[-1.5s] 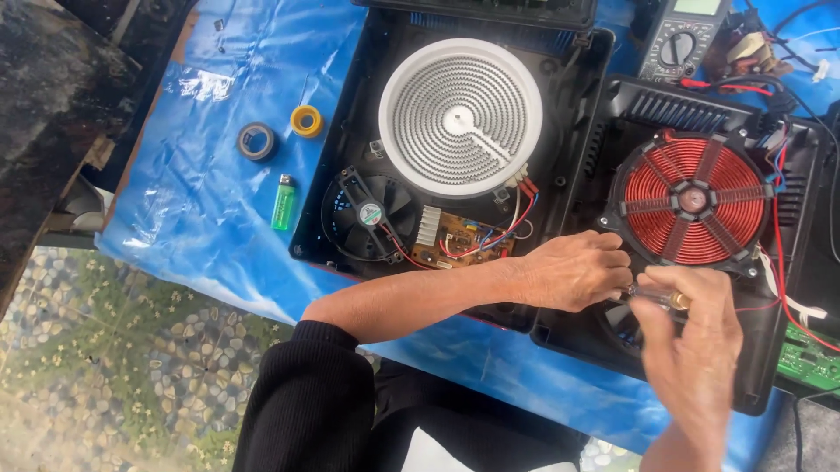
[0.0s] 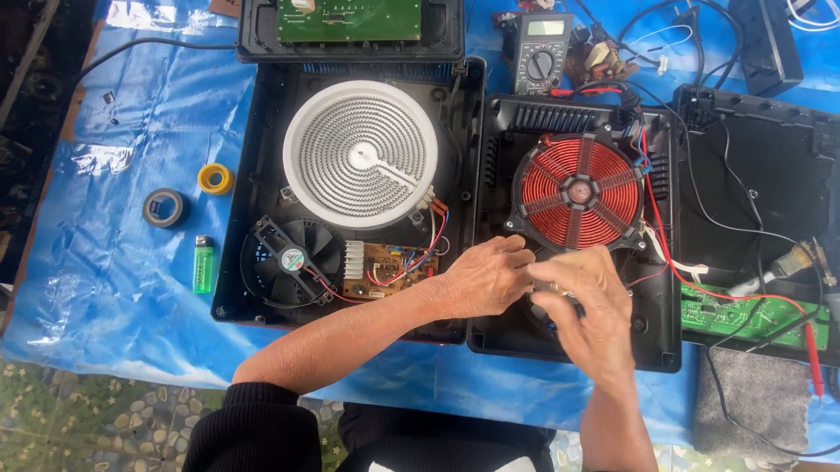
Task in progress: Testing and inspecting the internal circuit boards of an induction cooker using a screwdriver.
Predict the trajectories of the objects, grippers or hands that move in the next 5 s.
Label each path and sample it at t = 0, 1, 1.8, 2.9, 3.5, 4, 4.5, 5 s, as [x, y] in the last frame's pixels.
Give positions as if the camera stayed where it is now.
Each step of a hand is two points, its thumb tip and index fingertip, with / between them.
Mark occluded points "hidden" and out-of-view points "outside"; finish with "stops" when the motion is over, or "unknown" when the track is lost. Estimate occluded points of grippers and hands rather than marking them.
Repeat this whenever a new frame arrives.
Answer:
clear tester screwdriver with brass cap: [549, 286] [559, 291] [569, 282] [569, 280] [566, 287] [556, 286] [570, 289] [562, 282]
right hand: [532, 287]/[529, 266] [535, 285]/[557, 276] [553, 275]/[576, 267] [557, 280]/[564, 263] [568, 286]/[559, 259] [576, 281]/[564, 273] [585, 275]/[576, 279] [571, 282]/[562, 264]

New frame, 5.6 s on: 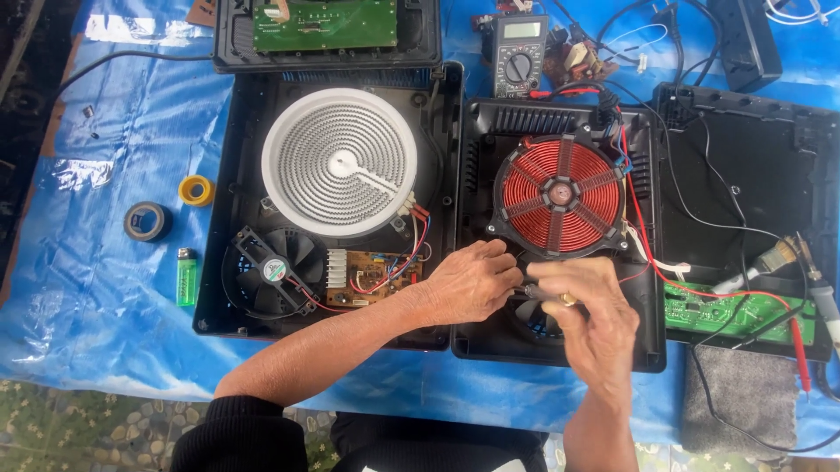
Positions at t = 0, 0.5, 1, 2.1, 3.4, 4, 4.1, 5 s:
clear tester screwdriver with brass cap: [549, 295] [544, 293] [543, 299] [555, 288] [440, 290] [452, 296] [444, 301] [392, 324]
left hand: [516, 291]/[504, 286] [512, 290]/[502, 286] [513, 291]/[503, 287] [513, 292]/[506, 285] [388, 287]/[376, 282] [346, 271]/[341, 274] [342, 279]/[335, 285] [336, 330]/[328, 329]
right hand: [540, 297]/[538, 280] [526, 296]/[555, 283] [528, 301]/[537, 286] [549, 291]/[565, 276] [452, 304]/[460, 299] [469, 313]/[481, 308] [458, 319]/[469, 313] [406, 342]/[412, 332]

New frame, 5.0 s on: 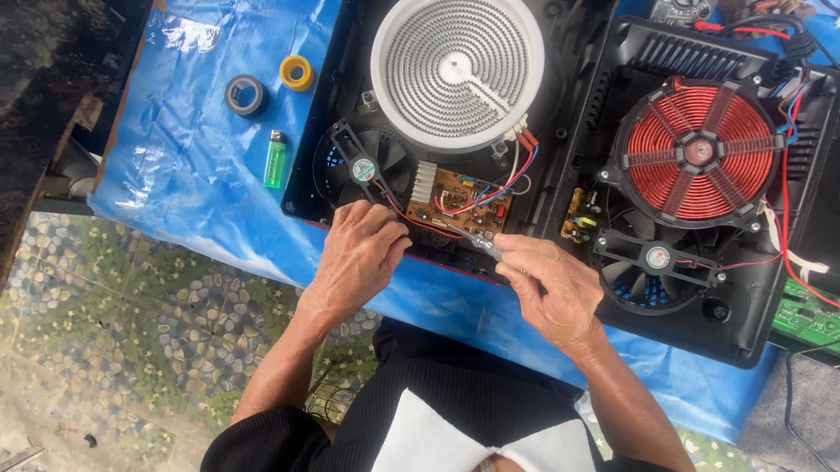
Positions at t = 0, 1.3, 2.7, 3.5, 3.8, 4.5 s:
clear tester screwdriver with brass cap: [480, 243] [470, 246] [546, 191] [534, 183] stops
left hand: [410, 240]/[402, 238] [420, 239]/[412, 238] [419, 216]/[412, 212] stops
right hand: [492, 263]/[500, 256] [477, 273]/[473, 266] [550, 198]/[563, 198] [535, 192]/[549, 189] [539, 193]/[551, 188] [534, 195]/[545, 193]

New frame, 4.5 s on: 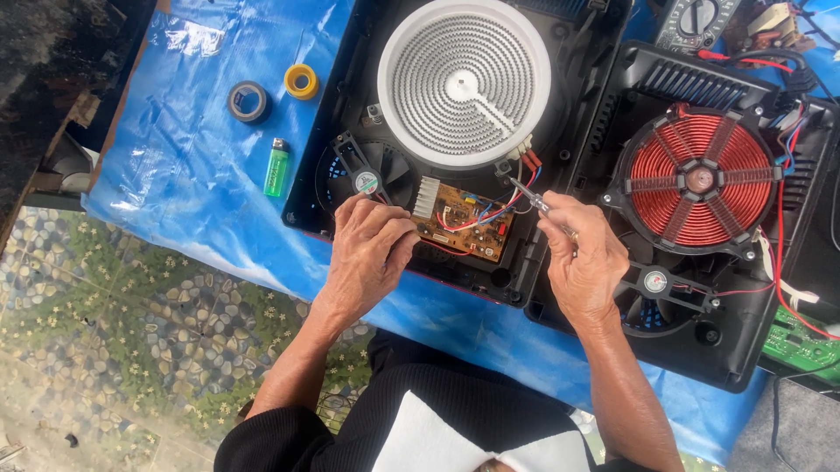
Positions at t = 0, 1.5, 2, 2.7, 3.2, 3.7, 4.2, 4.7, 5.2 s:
clear tester screwdriver with brass cap: [539, 205] [533, 204] [597, 271] [803, 333] outside outside outside outside outside
left hand: [420, 230]/[414, 232] [433, 234]/[425, 235] [423, 228]/[420, 227] [592, 315]/[603, 307] [457, 13]/outside outside outside outside outside
right hand: [541, 216]/[552, 215] [536, 218]/[545, 219] [616, 270]/[641, 261] [832, 343]/outside outside outside outside outside outside

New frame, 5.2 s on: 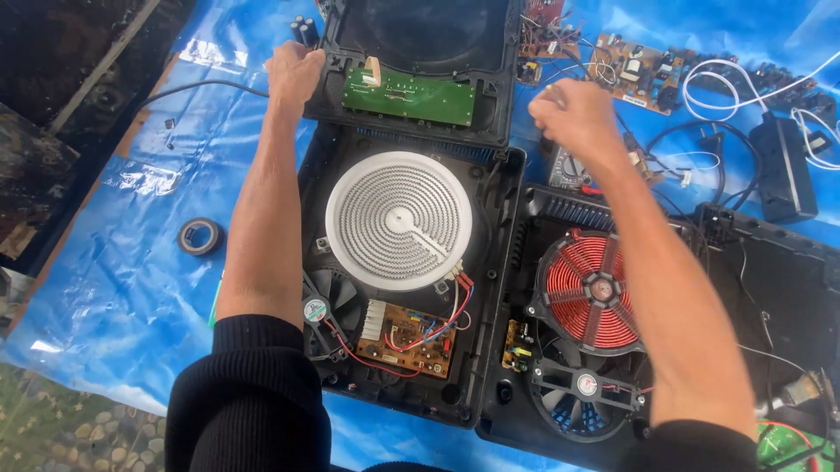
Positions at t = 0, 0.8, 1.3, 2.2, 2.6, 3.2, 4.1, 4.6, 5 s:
clear tester screwdriver with brass cap: [551, 92] [522, 91] [525, 88] [560, 175] [579, 258] [564, 292] [556, 298] stops
black cooker top cover with green circuit board: [417, 47] [425, 25] [423, 26] [455, 79] [465, 149] [441, 197] [436, 205] stops
left hand: [312, 60]/[301, 70] [334, 28]/[314, 44] [321, 38]/[306, 40] [325, 77]/[285, 85] [316, 184]/[319, 160] [327, 227]/[323, 204] [321, 239]/[318, 218] stops
right hand: [540, 112]/[539, 115] [507, 115]/[530, 96] [509, 115]/[524, 98] [537, 206]/[546, 190] [542, 283]/[548, 261] [535, 320]/[545, 298] [528, 326]/[538, 305] stops

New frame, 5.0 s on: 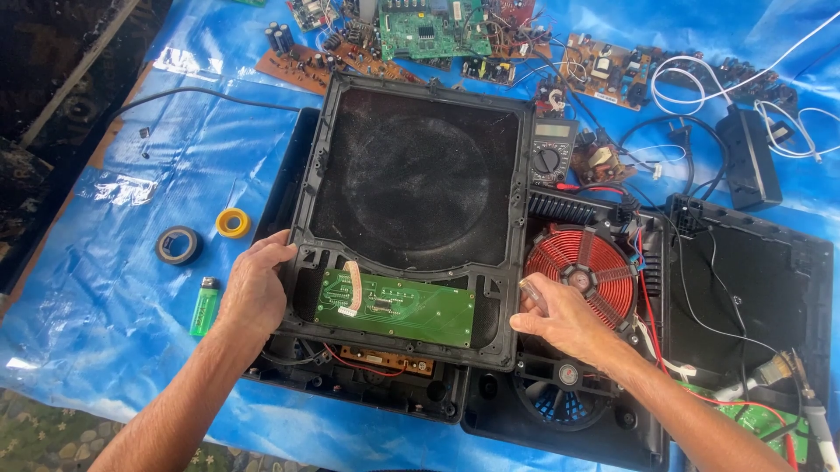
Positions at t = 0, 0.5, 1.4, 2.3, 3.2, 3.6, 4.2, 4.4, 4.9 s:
clear tester screwdriver with brass cap: [534, 298] [535, 297] [543, 301] [548, 383] [527, 384] [519, 381] [527, 383] [531, 383] [538, 384]
black cooker top cover with green circuit board: [412, 214] [413, 214] [413, 212] [416, 228] [415, 225] [416, 224] [419, 221] [419, 217] [426, 225]
left hand: [304, 248]/[299, 228] [317, 264]/[311, 237] [299, 273]/[285, 233] [437, 374]/[450, 366] [439, 366]/[450, 352] [444, 366]/[454, 350] [447, 366]/[460, 351] [456, 368]/[464, 349] [465, 360]/[471, 355]
right hand: [510, 326]/[519, 305] [513, 324]/[521, 305] [534, 312]/[532, 304] [570, 394]/[577, 378] [533, 393]/[539, 374] [522, 392]/[528, 373] [480, 376]/[481, 361] [485, 378]/[483, 361] [526, 381]/[540, 368]

